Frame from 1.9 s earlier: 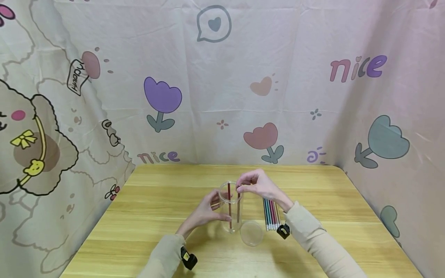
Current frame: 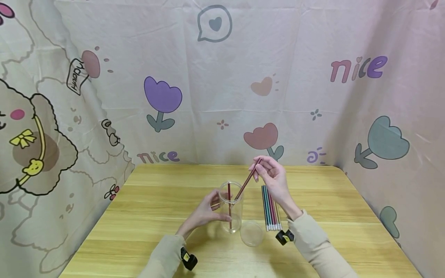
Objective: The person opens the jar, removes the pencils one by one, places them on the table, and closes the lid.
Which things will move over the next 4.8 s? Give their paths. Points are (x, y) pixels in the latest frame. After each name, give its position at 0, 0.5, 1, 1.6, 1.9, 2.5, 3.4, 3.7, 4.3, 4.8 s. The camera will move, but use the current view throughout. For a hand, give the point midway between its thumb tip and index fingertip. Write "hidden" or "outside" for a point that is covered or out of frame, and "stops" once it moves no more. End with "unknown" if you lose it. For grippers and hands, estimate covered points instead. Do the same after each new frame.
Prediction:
red striped pencil: (245, 183) (255, 175) (263, 172) (275, 172) (280, 177) (284, 190) (286, 197) (285, 199) (283, 201) (282, 202)
right hand: (251, 164) (266, 158) (279, 156) (291, 154) (292, 157) (287, 166) (283, 175) (283, 177) (281, 180) (278, 182)

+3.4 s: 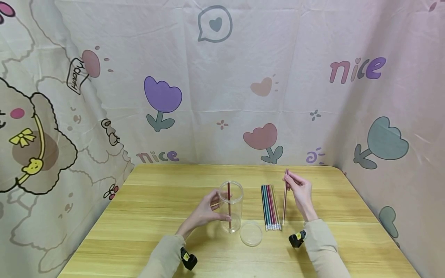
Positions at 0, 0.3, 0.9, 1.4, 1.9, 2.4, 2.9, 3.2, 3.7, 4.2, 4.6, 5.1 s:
red striped pencil: (285, 197) (284, 199) (283, 202) (282, 202) (281, 202) (280, 203) stops
right hand: (283, 175) (282, 177) (280, 180) (277, 182) (275, 185) (275, 187) (273, 189) (273, 190) stops

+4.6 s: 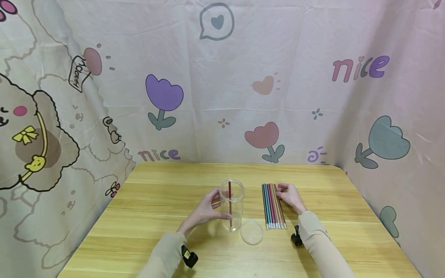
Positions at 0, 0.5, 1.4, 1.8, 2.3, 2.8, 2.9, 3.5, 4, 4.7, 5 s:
right hand: (274, 191) (275, 192) (275, 190) (272, 186) (265, 181) (257, 180) (255, 179) (241, 183) (232, 186) (227, 188) (226, 188)

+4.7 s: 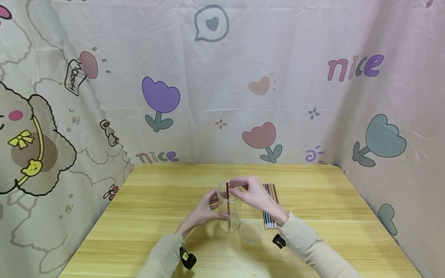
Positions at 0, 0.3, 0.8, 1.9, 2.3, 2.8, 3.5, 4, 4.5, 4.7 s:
red striped pencil: (228, 204) (228, 204) (226, 205) (225, 207) (226, 203) (229, 195) (237, 186) (245, 177) (257, 171) (262, 167)
right hand: (224, 189) (223, 189) (219, 190) (215, 192) (219, 186) (227, 178) (243, 167) (260, 159) (268, 152) (273, 150)

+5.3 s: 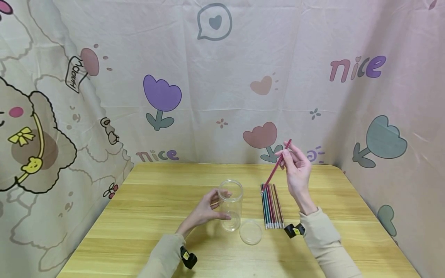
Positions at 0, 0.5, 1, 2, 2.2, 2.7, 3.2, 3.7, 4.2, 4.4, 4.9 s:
red striped pencil: (277, 164) (278, 172) (281, 180) (283, 191) (283, 193) (285, 198) (285, 200) (284, 201) stops
right hand: (280, 146) (276, 153) (276, 159) (278, 172) (278, 175) (279, 180) (279, 182) (279, 185) (279, 188) (278, 189) (277, 191)

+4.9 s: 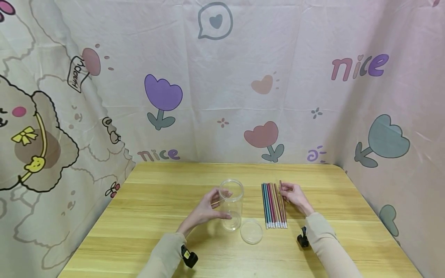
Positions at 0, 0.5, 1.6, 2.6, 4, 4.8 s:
right hand: (278, 190) (277, 191) (277, 192) (271, 192) (256, 216) (252, 230)

